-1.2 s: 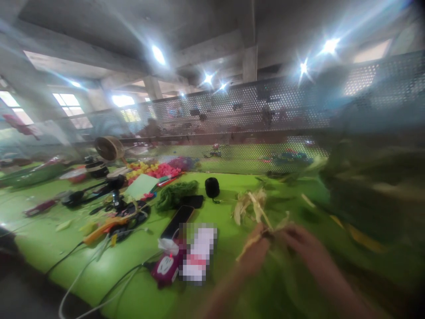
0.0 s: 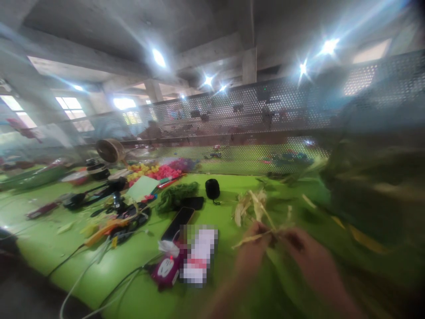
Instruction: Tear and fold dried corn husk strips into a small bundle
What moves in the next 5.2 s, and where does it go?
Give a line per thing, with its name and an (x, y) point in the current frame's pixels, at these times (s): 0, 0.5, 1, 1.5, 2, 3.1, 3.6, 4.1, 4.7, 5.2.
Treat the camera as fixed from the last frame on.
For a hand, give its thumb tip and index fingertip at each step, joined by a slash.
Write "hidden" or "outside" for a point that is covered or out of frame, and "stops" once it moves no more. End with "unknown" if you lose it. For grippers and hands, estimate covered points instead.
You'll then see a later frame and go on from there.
bundle of dried corn husk strips: (274, 232) (278, 237) (280, 241) (277, 244) (275, 233) (279, 235) (282, 236) (283, 242) (280, 239) (278, 237)
left hand: (272, 235)/(271, 236) (279, 245)/(286, 250) (286, 253)/(287, 256) (284, 244)/(281, 248) unknown
right hand: (282, 237)/(280, 240) (287, 235)/(285, 236) (286, 235)/(284, 234) (279, 253)/(270, 252) (289, 237)/(284, 236) (282, 233)/(282, 236) (286, 232)/(285, 235) (288, 233)/(286, 240) (282, 238)/(282, 243) (283, 240)/(287, 249)

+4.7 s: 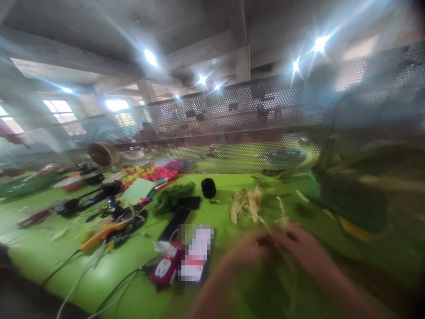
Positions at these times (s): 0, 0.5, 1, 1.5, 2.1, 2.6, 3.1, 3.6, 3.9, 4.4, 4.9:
bundle of dried corn husk strips: (274, 234) (272, 232) (274, 231) (266, 224) (262, 223) (259, 227) (263, 228) (272, 229) (271, 229) (265, 231) (272, 228)
left hand: (279, 249)/(279, 250) (271, 233)/(269, 238) (278, 241)/(276, 246) (262, 222)/(261, 223) (261, 221)/(261, 225) (257, 218)/(256, 224) (262, 224)/(260, 225) (273, 231)/(273, 232) (275, 234)/(272, 228) (267, 232)/(262, 232) (275, 242)/(275, 238)
right hand: (275, 232)/(275, 237) (277, 235)/(281, 243) (278, 230)/(280, 236) (278, 231)/(278, 230) (267, 245)/(265, 251) (265, 243)/(257, 241) (264, 255)/(254, 251) (279, 226)/(280, 230) (278, 226)/(278, 231) (275, 241)/(266, 238) (275, 231)/(278, 235)

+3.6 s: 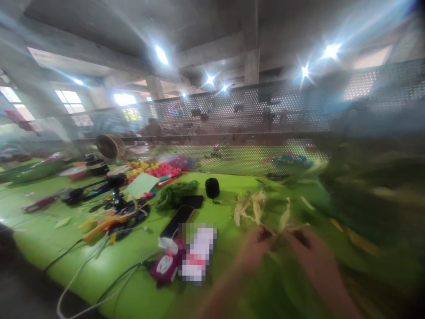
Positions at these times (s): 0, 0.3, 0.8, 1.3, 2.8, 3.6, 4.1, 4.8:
left hand: (279, 236)/(279, 237) (282, 239)/(278, 234) (272, 237)/(267, 236) (280, 248)/(280, 244) (270, 251)/(276, 251) (271, 244)/(274, 242) (270, 242)/(270, 240) (270, 252)/(273, 246)
right hand: (285, 232)/(286, 236) (284, 231)/(284, 237) (281, 247)/(271, 242) (281, 237)/(283, 240) (279, 247)/(274, 247) (291, 233)/(291, 226) (287, 231)/(285, 235) (283, 248)/(276, 250)

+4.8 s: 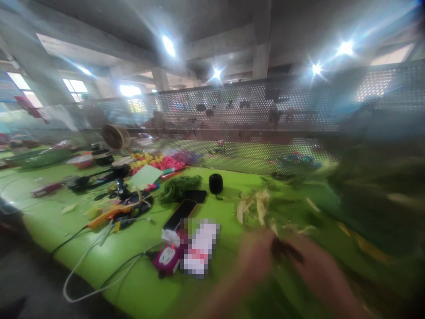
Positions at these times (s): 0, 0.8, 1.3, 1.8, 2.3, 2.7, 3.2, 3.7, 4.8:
bundle of dried corn husk strips: (277, 234) (277, 236) (281, 241) (282, 244) (282, 246) (283, 246) (280, 240) (281, 247) (281, 234)
left hand: (274, 251)/(277, 245) (277, 260)/(277, 255) (282, 258)/(284, 255) (289, 259)/(291, 259) (280, 258)/(292, 261) (281, 256)/(292, 260) (278, 252)/(286, 256) unknown
right hand: (288, 248)/(280, 250) (288, 258)/(274, 251) (284, 241)/(281, 244) (288, 238)/(287, 242) (287, 237)/(286, 241) (288, 237)/(288, 240) (283, 243)/(280, 240) (284, 242)/(283, 246) (289, 236)/(284, 233)

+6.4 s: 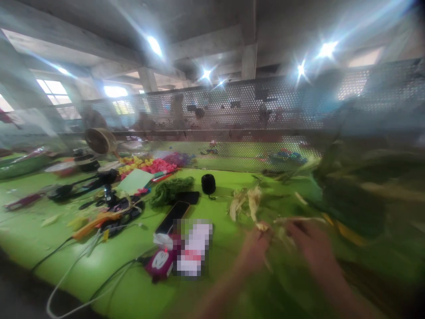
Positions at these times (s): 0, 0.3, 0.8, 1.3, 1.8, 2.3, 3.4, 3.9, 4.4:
bundle of dried corn husk strips: (275, 228) (268, 221) (267, 223) (268, 223) (269, 222) (277, 223) (273, 225) stops
left hand: (271, 227)/(271, 240) (262, 220)/(264, 228) (262, 220)/(262, 229) (269, 223)/(267, 232) (266, 223)/(271, 231) (271, 226)/(274, 226) (269, 225)/(274, 228) (268, 222)/(271, 222) (270, 227)/(272, 233)
right hand: (285, 222)/(285, 223) (282, 222)/(280, 220) (281, 226)/(280, 229) (280, 226)/(275, 222) (277, 226)/(272, 229) (287, 223)/(285, 228) (278, 229)/(275, 231) (276, 228)/(273, 233) (277, 227)/(272, 229)

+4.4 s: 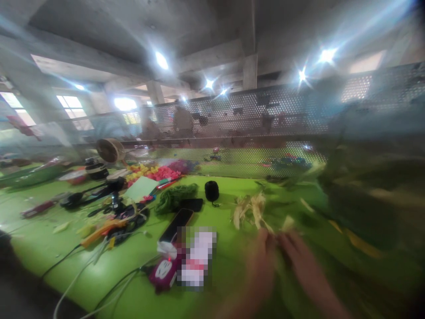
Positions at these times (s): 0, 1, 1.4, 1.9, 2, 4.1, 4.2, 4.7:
left hand: (275, 236)/(277, 243) (270, 233)/(273, 237) (278, 250)/(279, 248) (282, 250)/(277, 240) (283, 249)/(278, 241) (271, 237)/(278, 236) (275, 240)/(281, 238) (277, 241)/(277, 244)
right hand: (282, 236)/(276, 238) (285, 235)/(282, 243) (288, 238)/(286, 240) (289, 233)/(288, 241) (289, 235)/(285, 239) (283, 238)/(280, 235) stops

